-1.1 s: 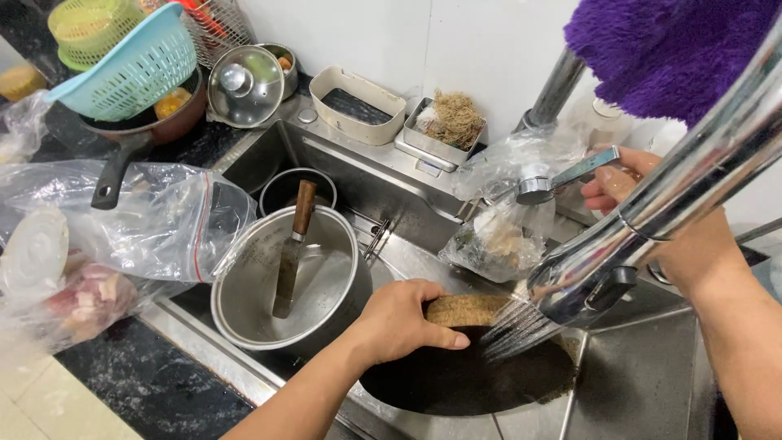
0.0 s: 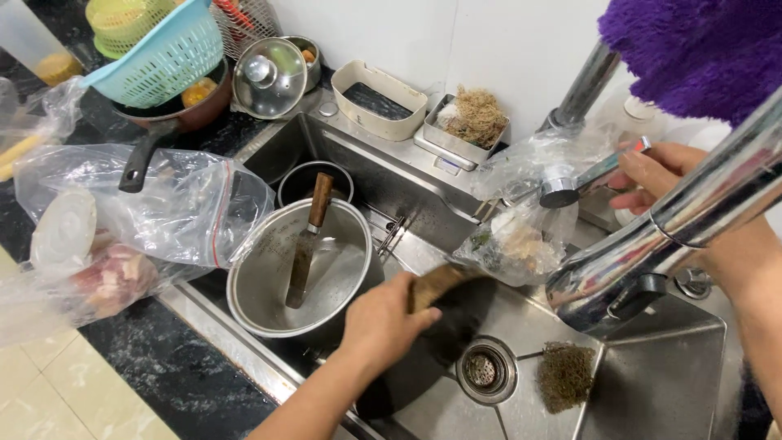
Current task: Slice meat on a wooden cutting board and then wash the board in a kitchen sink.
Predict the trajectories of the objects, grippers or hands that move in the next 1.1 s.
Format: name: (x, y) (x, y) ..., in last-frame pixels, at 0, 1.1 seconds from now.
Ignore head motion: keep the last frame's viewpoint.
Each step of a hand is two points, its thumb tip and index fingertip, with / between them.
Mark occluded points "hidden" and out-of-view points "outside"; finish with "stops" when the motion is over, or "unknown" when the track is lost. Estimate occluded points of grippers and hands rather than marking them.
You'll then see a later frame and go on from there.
round dark wooden cutting board: (428, 340) (386, 306)
left hand: (440, 320)/(417, 289) (401, 283)/(377, 226)
right hand: (628, 159)/(619, 163) (632, 276)/(621, 283)

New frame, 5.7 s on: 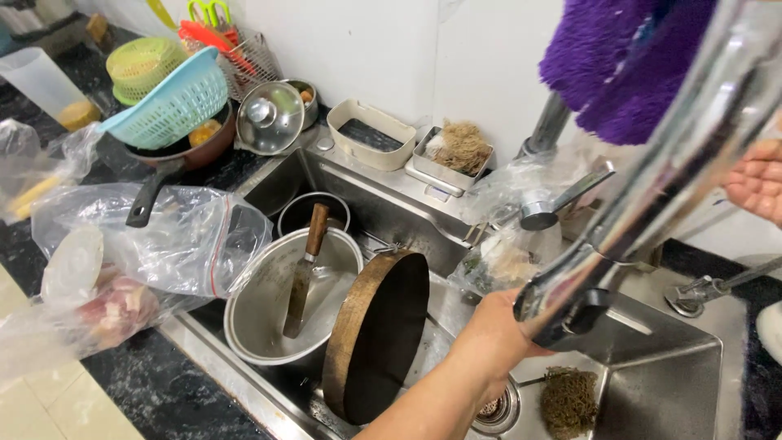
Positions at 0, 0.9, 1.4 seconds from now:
left hand: (560, 306)/(570, 303) (624, 327)/(645, 340) (642, 352)/(645, 339)

